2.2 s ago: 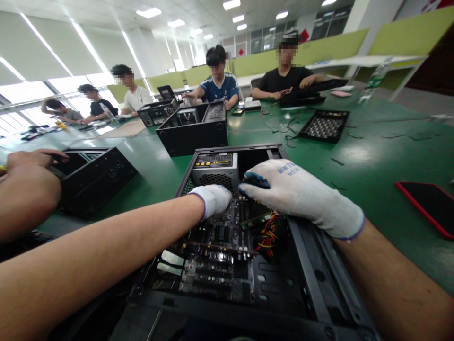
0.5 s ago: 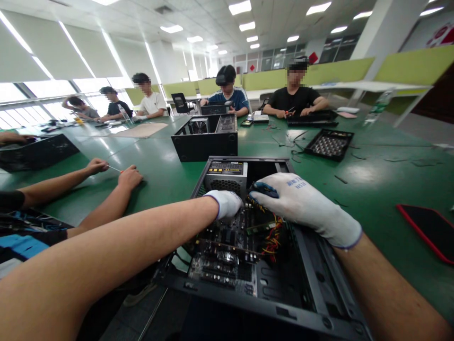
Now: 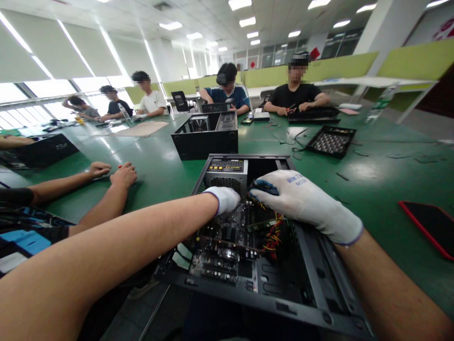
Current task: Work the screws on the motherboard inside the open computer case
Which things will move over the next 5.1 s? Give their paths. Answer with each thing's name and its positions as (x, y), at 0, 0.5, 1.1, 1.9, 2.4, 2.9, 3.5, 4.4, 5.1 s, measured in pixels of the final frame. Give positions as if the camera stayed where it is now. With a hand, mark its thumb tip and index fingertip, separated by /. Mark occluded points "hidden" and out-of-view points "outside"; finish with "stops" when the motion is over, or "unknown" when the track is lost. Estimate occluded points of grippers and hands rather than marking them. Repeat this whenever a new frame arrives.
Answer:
black computer case with dark motherboard: (241, 239) (241, 239) (241, 239) (237, 230) (172, 208) (105, 173) stops
black computer case with red card: (206, 135) (206, 135) (206, 135) (206, 135) (206, 135) (206, 138) (210, 141) (230, 190) (231, 192)
left hand: (228, 217)/(235, 209) (228, 218)/(237, 210) (225, 223)/(237, 212) (239, 215)/(237, 210) (110, 152)/(127, 166) (183, 225)/(183, 217) (153, 191)/(152, 184) (181, 230)/(181, 232) (178, 233)/(178, 235)
right hand: (253, 191)/(255, 187) (253, 192)/(256, 187) (253, 192)/(257, 190) (293, 190)/(292, 176) (193, 168)/(198, 165) (190, 152)/(194, 141) (208, 143)/(216, 137) (235, 224)/(248, 211) (235, 229)/(247, 214)

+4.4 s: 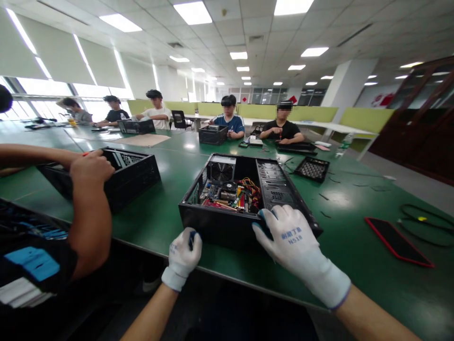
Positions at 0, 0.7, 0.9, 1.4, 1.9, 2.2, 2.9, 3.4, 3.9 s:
black computer case with red card: (241, 199) (244, 200) (244, 195) (242, 196) (258, 210) (262, 221) (263, 229) (259, 228) (258, 229)
left hand: (196, 233)/(196, 235) (194, 236)/(193, 238) (194, 238)/(192, 239) (197, 243)/(196, 243) (213, 226)/(210, 224) (226, 233)/(220, 237) (228, 242)/(222, 246) stops
right hand: (255, 223)/(263, 214) (255, 227)/(262, 216) (256, 227)/(262, 218) (256, 228)/(262, 217) (275, 256)/(279, 244) (291, 274)/(291, 258) (298, 285)/(297, 268) (304, 291)/(297, 269) (259, 223)/(263, 214)

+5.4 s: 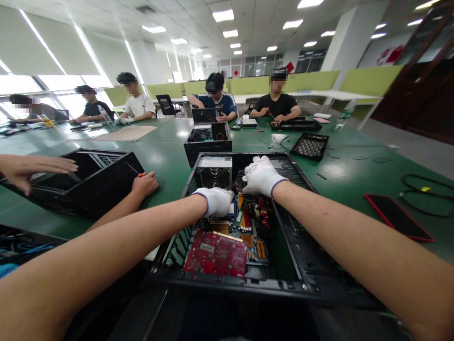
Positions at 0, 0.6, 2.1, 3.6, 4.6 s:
black CPU cooler fan: (242, 181) (243, 180) (242, 181) (243, 182) (234, 196)
left hand: (229, 211)/(229, 204) (228, 214)/(229, 204) (228, 213)/(230, 206) (231, 212)/(230, 198) (244, 280)/(232, 282)
right hand: (242, 191)/(249, 180) (243, 192)/(250, 181) (243, 192)/(250, 182) (243, 193)/(250, 183) (313, 199)/(308, 193)

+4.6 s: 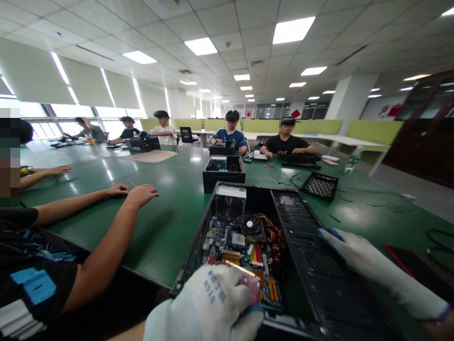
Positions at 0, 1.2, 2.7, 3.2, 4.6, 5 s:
black computer case with red card: (259, 256) (125, 196) stops
black computer case with green motherboard: (224, 172) (224, 172) (223, 180) (230, 206) (257, 278) (259, 281)
teal CPU cooler fan: hidden hidden (221, 176) (221, 176) (221, 176) (238, 248)
left hand: (259, 313)/(247, 316) (195, 265)/(194, 274) (198, 256)/(198, 260) (198, 256)/(198, 259) (243, 327)/outside (240, 325)/outside
right hand: (325, 241)/(320, 234) (219, 196)/(227, 192) (227, 188)/(232, 181) (235, 219)/(246, 217) (264, 297)/(273, 279) (234, 274)/(246, 242)

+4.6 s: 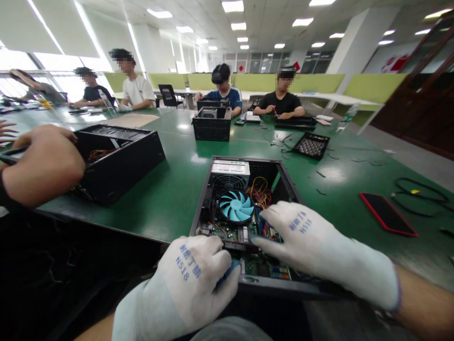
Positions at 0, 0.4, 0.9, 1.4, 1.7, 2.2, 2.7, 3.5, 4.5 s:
black computer case with green motherboard: (248, 225) (250, 228) (248, 225) (250, 227) (257, 231) stops
teal CPU cooler fan: (236, 206) (231, 206) (258, 196) (262, 187) (265, 182) (268, 177) (266, 179) stops
left hand: (235, 263)/(219, 277) (233, 263)/(218, 276) (235, 264)/(221, 278) (233, 262)/(221, 272) (233, 240)/(242, 219) (238, 217)/(242, 206) stops
right hand: (255, 239)/(263, 225) (227, 224)/(238, 198) (259, 211)/(264, 186) (256, 194)/(262, 178) (257, 181)/(265, 173) (257, 180)/(264, 171) (257, 183)/(263, 172) stops

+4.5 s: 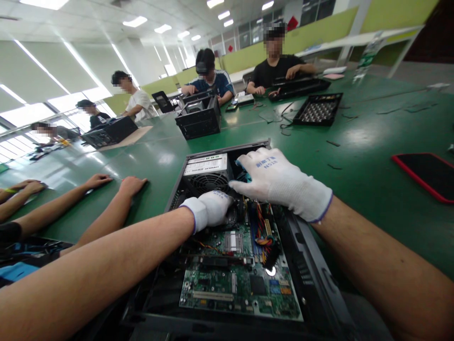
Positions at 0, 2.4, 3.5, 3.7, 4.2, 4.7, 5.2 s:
black computer case with green motherboard: (231, 248) (114, 208) (60, 196) stops
black computer case with purple port: (199, 117) (199, 117) (210, 154) (216, 167) (235, 197) (237, 218) (248, 216)
left hand: (227, 219)/(233, 205) (203, 239)/(205, 236) (196, 227)/(196, 224) (193, 229)/(193, 229) (187, 224)/(183, 230) (189, 265)/(179, 278) (187, 266)/(178, 279)
right hand: (232, 183)/(241, 164) (143, 181)/(158, 170) (192, 160)/(204, 154) (198, 180)/(214, 176) (233, 247)/(248, 246) (246, 323)/(246, 314) (219, 228)/(229, 212)

